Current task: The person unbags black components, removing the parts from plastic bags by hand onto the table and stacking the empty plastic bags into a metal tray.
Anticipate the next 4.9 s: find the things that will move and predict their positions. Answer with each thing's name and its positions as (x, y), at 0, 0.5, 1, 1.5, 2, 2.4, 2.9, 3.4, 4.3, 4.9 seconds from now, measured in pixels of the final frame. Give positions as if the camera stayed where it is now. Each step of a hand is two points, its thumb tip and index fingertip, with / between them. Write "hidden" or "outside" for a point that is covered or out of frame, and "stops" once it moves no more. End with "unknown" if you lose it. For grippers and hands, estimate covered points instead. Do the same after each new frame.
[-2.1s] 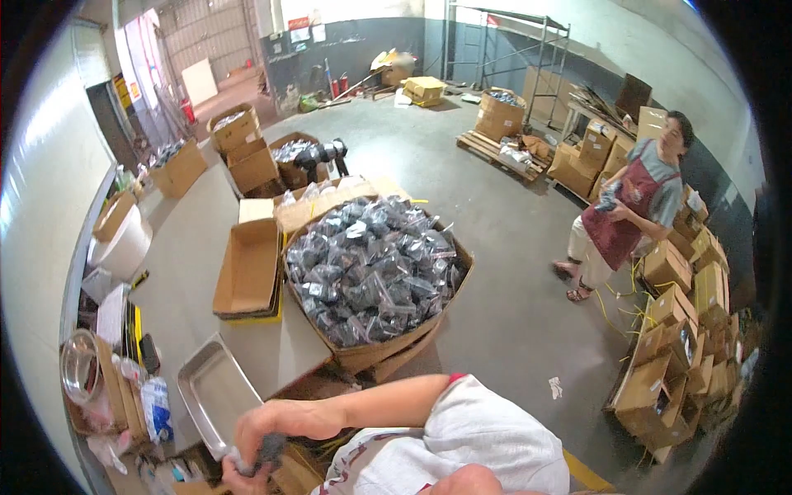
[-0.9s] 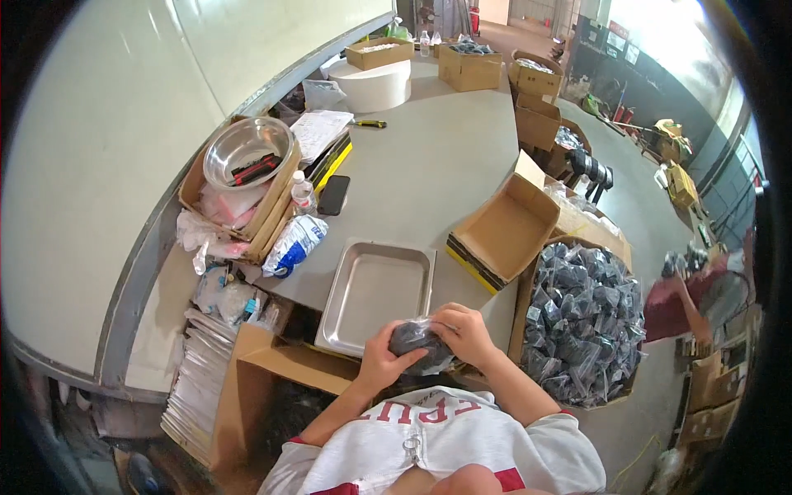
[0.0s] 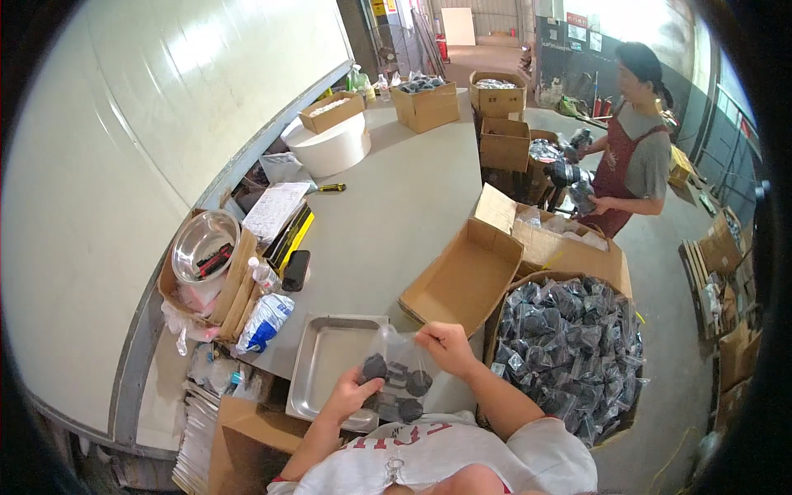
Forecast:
clear plastic bag of black parts: (396, 375) (362, 323) (359, 277) (350, 270) (367, 354) (351, 377) (317, 368) (333, 368) (298, 352) (298, 352)
clear plastic bag of black parts: hidden hidden hidden hidden hidden hidden hidden (275, 425) (346, 380) (367, 393)
left hand: (381, 383)/(382, 370) (348, 319)/(351, 323) (346, 272)/(354, 276) outside (250, 437)/(249, 438) (328, 464)/(308, 461) (288, 473)/(284, 475) (279, 431)/(262, 415) (336, 365)/(341, 370) (366, 386)/(363, 379)
right hand: (414, 339)/(419, 340) (385, 283)/(387, 270) (389, 274)/(391, 273) (387, 268)/(390, 269) (413, 331)/(410, 325) (398, 350)/(388, 338) (373, 361)/(367, 349) (383, 391)/(382, 386) (350, 383)/(344, 369) (376, 376)/(373, 373)

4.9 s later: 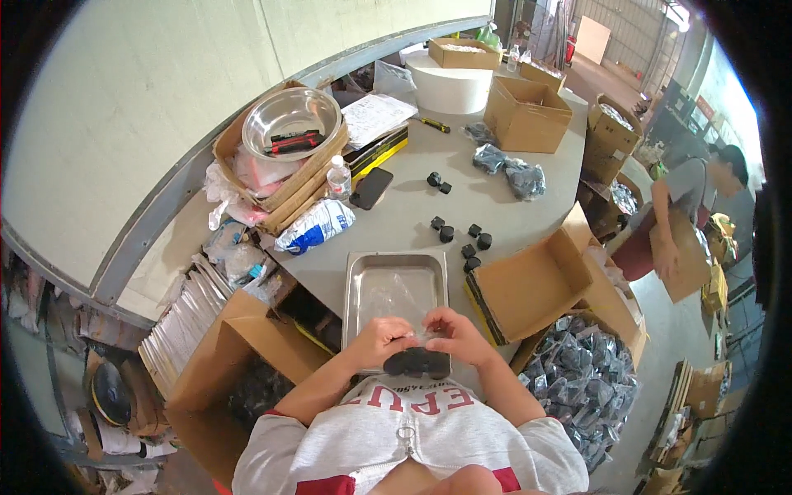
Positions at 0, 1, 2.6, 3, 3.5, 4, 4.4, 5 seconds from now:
clear plastic bag of black parts: (417, 355) (422, 324) (420, 276) (402, 295) (402, 286) stops
clear plastic bag of black parts: hidden hidden hidden (265, 371) (334, 376) (404, 362) (420, 354) (426, 338)
left hand: (415, 345)/(413, 336) (426, 338)/(409, 301) (315, 400)/(311, 400) (276, 391)/(268, 389) (338, 377)/(317, 368) (403, 348)/(378, 345) (427, 347)/(410, 338) (423, 333)/(418, 332)
right hand: (428, 338)/(426, 335) (451, 303)/(452, 302) (432, 312)/(429, 305) (404, 337)/(399, 331) (349, 354)/(338, 348) (412, 327)/(410, 326) (436, 326)/(436, 325) (440, 335)/(432, 323)

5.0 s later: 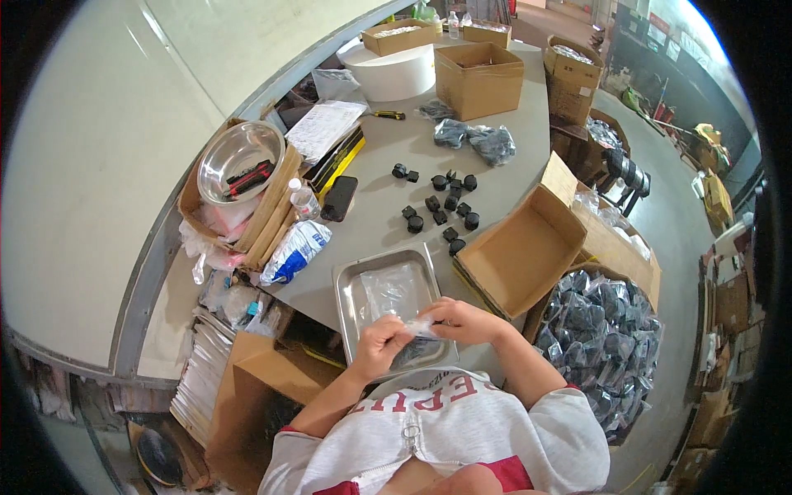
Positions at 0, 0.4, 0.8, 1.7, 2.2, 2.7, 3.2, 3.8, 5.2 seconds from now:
clear plastic bag of black parts: (420, 339) (421, 325) (420, 311) (427, 227) (465, 203) (392, 290) (395, 305) (391, 330) (391, 330)
clear plastic bag of black parts: hidden hidden hidden hidden hidden hidden hidden (283, 417) (434, 308)
left hand: (414, 336)/(410, 335) (392, 329)/(396, 340) (381, 303)/(386, 307) (412, 232)/(405, 225) (248, 350)/(247, 349) (348, 421)/(342, 416) (333, 404)/(328, 394) (296, 424)/(285, 422) (370, 307)/(389, 318)
right hand: (433, 332)/(422, 322) (442, 302)/(442, 308) (452, 280)/(449, 289) (452, 210)/(451, 209) (480, 169)/(482, 169) (427, 311)/(424, 304) (418, 347)/(406, 330) (402, 349)/(392, 336) (464, 281)/(450, 270)

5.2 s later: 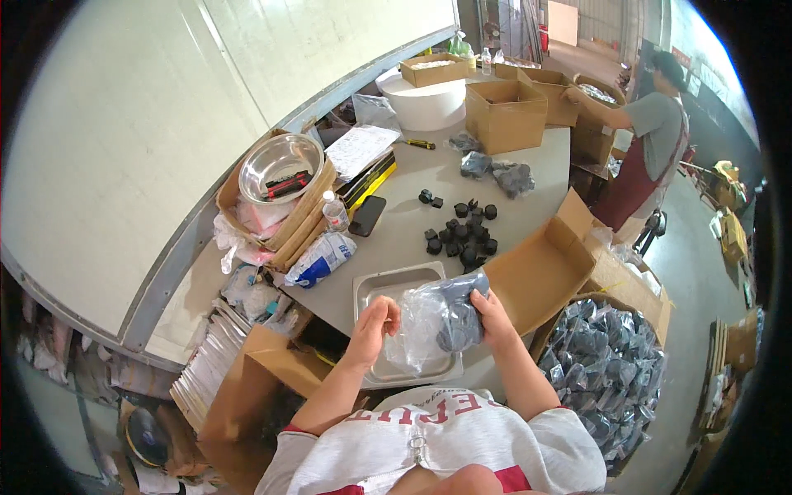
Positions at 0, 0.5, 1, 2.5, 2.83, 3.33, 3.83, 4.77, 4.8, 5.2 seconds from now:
clear plastic bag of black parts: (443, 317) (440, 309) (479, 227) (370, 320) (372, 321) (387, 331) (401, 316) stops
left hand: (384, 306)/(401, 319) (405, 307)/(404, 320) (356, 303)/(357, 311) (322, 378)/(318, 377) (323, 339)/(321, 339) (349, 298)/(351, 297) (265, 321)/(273, 319) (373, 340)/(380, 333) (379, 343)/(387, 337) (387, 352)/(394, 352)
right hand: (473, 294)/(462, 285) (470, 289)/(462, 284) (492, 208)/(492, 208) (408, 353)/(415, 349) (406, 352)/(410, 346) (420, 347)/(422, 341) (508, 301)/(518, 284) (409, 337)/(401, 338) (414, 334)/(406, 337) (434, 325)/(424, 330)

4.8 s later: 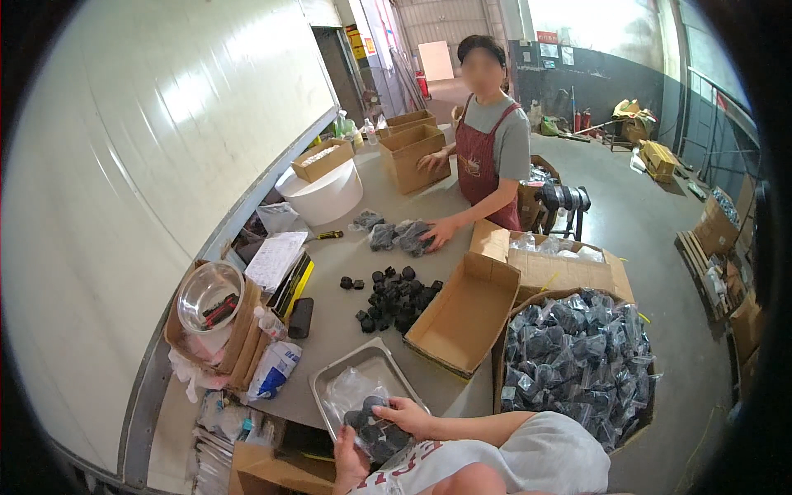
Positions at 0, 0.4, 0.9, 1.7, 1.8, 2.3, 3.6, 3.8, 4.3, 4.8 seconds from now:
clear plastic bag of black parts: (377, 429) (388, 422) (398, 424) (389, 397) (390, 398) (380, 316) (401, 280) (402, 272) (428, 312) (399, 220)
left hand: (347, 425)/(353, 418) (360, 431)/(368, 429) (372, 445)/(373, 459) (375, 425)/(378, 426) (379, 424)/(381, 424) (333, 375)/(336, 380) (345, 410)/(348, 410) (344, 413)/(347, 412) (355, 416)/(334, 383) (195, 278)/(141, 214)
right hand: (373, 408)/(370, 413) (390, 393)/(385, 401) (388, 415)/(389, 395) (379, 383)/(381, 363) (380, 384)/(382, 363) (380, 301)/(381, 295) (393, 263)/(397, 264) (394, 256)/(396, 256) (454, 283)/(458, 277) (371, 198)/(362, 125)

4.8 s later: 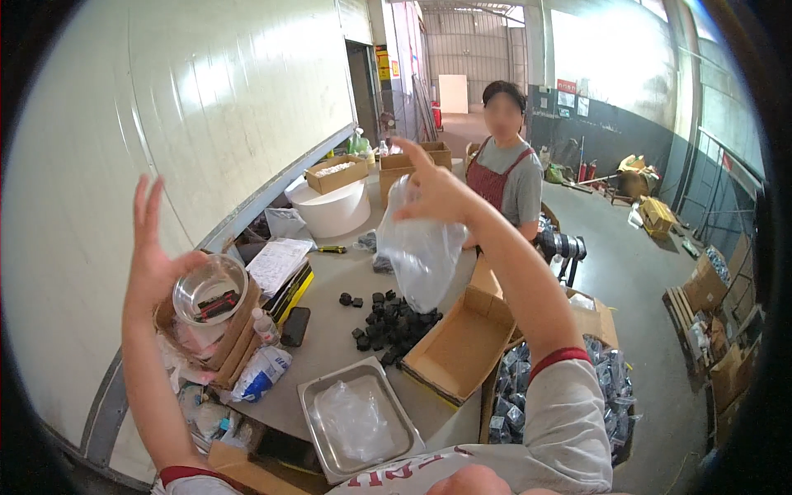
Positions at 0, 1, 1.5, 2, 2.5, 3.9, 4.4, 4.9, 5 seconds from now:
clear plastic bag of black parts: (420, 245) (354, 419) stops
clear plastic bag of black parts: hidden hidden hidden outside (305, 467) (356, 359) (382, 332) (399, 285) (402, 292)
left hand: (207, 271)/(159, 190) outside outside outside (289, 464)/(279, 455) (335, 337)/(337, 336) (364, 303)/(355, 309) (377, 269)/(371, 275) (377, 273)/(371, 277)
right hand: (400, 220)/(402, 147) (374, 447)/(366, 434) (374, 438)/(368, 432) (352, 447)/(346, 442) (321, 459)/(315, 449) (384, 358)/(386, 342) (411, 325)/(411, 327) (418, 377)/(420, 378) (414, 386)/(416, 387)

